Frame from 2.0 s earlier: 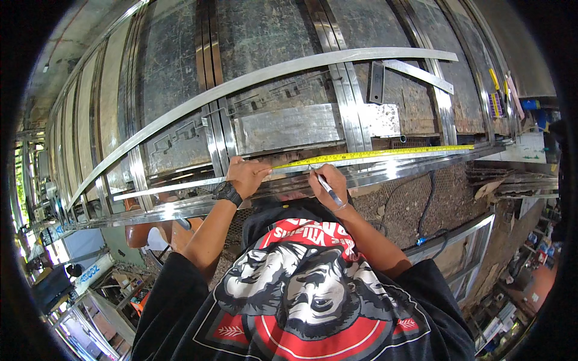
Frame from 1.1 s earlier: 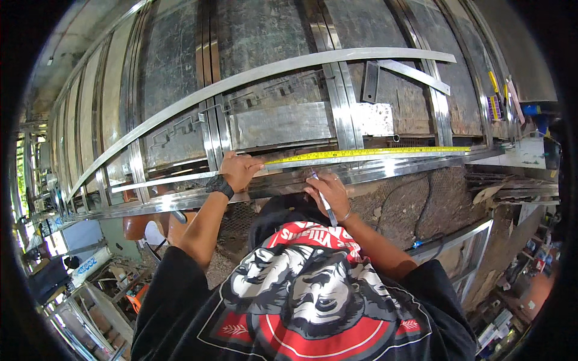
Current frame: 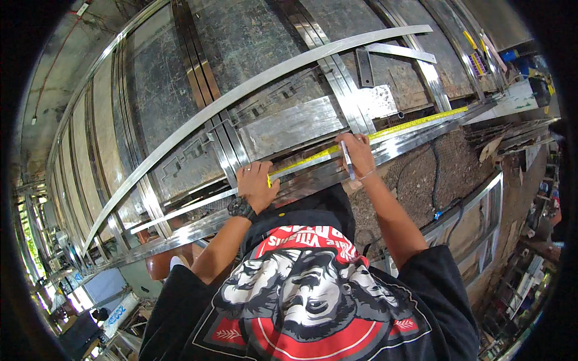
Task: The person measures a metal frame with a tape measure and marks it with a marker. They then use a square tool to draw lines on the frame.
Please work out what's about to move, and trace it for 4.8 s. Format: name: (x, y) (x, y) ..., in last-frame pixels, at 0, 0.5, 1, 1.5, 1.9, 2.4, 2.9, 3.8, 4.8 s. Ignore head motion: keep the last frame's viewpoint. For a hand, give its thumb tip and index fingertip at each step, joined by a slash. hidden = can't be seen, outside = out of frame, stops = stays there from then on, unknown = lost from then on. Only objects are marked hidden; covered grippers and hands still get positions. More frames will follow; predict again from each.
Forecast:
white marker pen: (348, 160) (346, 160) (345, 160) (345, 162) (358, 174) (331, 192) (330, 192) (318, 192) (318, 194)
left hand: (277, 180)/(271, 166) (237, 189)/(232, 186) stops
right hand: (343, 160)/(338, 140) (343, 160)/(338, 142) (342, 158)/(337, 140) (340, 151)/(338, 139) (353, 156)/(357, 148) (328, 175)/(328, 169) (325, 176)/(326, 168) (309, 182)/(308, 169) (312, 182)/(309, 169)

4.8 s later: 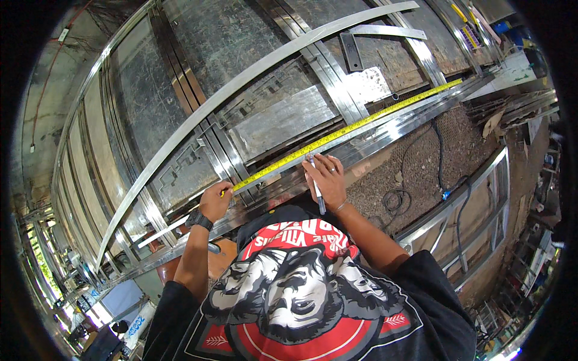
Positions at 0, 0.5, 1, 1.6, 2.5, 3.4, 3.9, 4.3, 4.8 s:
white marker pen: (317, 188) (317, 186) (317, 186) (319, 187) (308, 191) (318, 176) stops
right hand: (310, 176)/(305, 162) (311, 174)/(307, 162) (310, 174)/(306, 162) (311, 175)/(307, 163) (298, 182)/(291, 170) (298, 170)/(303, 167) stops

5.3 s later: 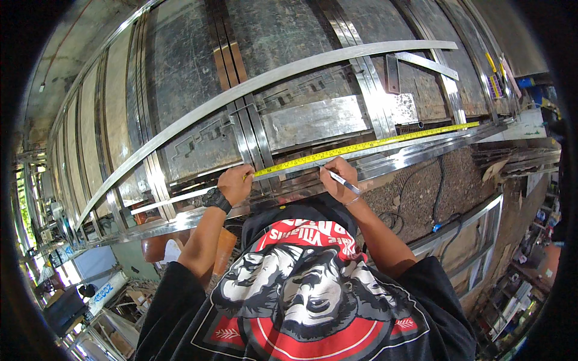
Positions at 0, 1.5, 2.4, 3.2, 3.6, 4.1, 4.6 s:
white marker pen: (341, 180) (330, 180) stops

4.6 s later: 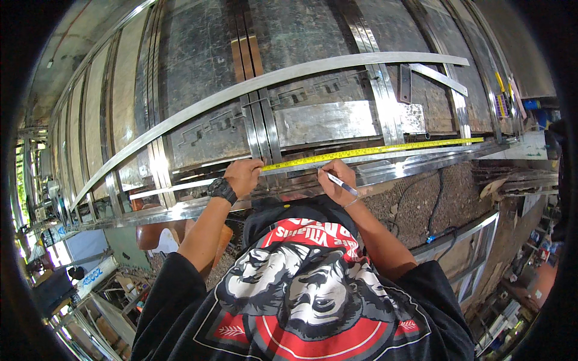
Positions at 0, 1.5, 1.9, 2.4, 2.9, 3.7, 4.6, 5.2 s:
white marker pen: (339, 181) (342, 186) (342, 195) (346, 190) (345, 190) (325, 182) (323, 183) (351, 185)
right hand: (320, 173)/(325, 171) (320, 175)/(326, 175) (323, 183)/(329, 180) (326, 179)/(330, 179) (324, 179)/(331, 179) (306, 172)/(312, 171) (305, 174)/(310, 170) (330, 172)/(335, 173)

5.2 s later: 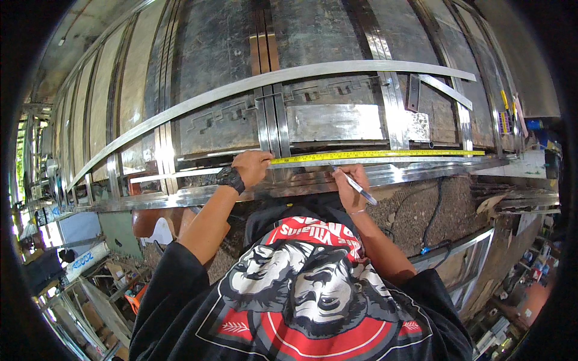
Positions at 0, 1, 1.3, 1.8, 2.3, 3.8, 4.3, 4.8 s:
yellow tape measure: (368, 153) (371, 150) (371, 152) (374, 153) (379, 153) (379, 152) (383, 150) (384, 151)
white marker pen: (356, 186) (341, 210) (330, 203) (335, 195) (367, 192) (407, 181) (432, 172) (443, 172)
left hand: (268, 163)/(270, 159) (263, 160)/(264, 155) (266, 160)/(269, 155) (266, 163)/(267, 158) (258, 164)/(258, 160) (242, 165)/(241, 159) stops
right hand: (336, 171)/(340, 172) (328, 196)/(331, 183) (326, 193)/(327, 177) (328, 185)/(332, 170) (359, 180)/(364, 167) (407, 169)/(414, 161) (437, 162)/(443, 157) (448, 162)/(454, 158)

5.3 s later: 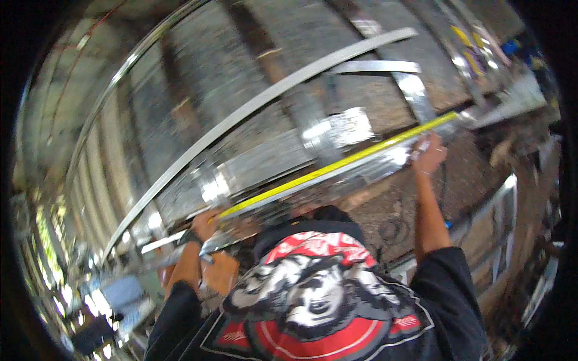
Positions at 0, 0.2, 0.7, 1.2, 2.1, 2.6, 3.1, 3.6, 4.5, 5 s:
yellow tape measure: (336, 165) (324, 171) (306, 178) (300, 181) (297, 184) (298, 183) (299, 182) (290, 185) stops
white marker pen: (420, 151) (392, 164) (278, 206) (280, 202) (278, 205) (278, 206) (281, 208) (272, 217) (261, 227) (257, 226)
left hand: (218, 218)/(219, 212) (222, 217)/(222, 213) (230, 213)/(232, 209) (229, 215)/(226, 214) (215, 222)/(215, 217) stops
right hand: (423, 139)/(431, 131) (390, 148)/(396, 137) (272, 195)/(267, 185) (277, 195)/(270, 185) (273, 194)/(269, 188) (272, 194)/(268, 188) (268, 195)/(269, 186) (253, 213)/(259, 212) (246, 217)/(251, 216) (242, 218)/(248, 218)

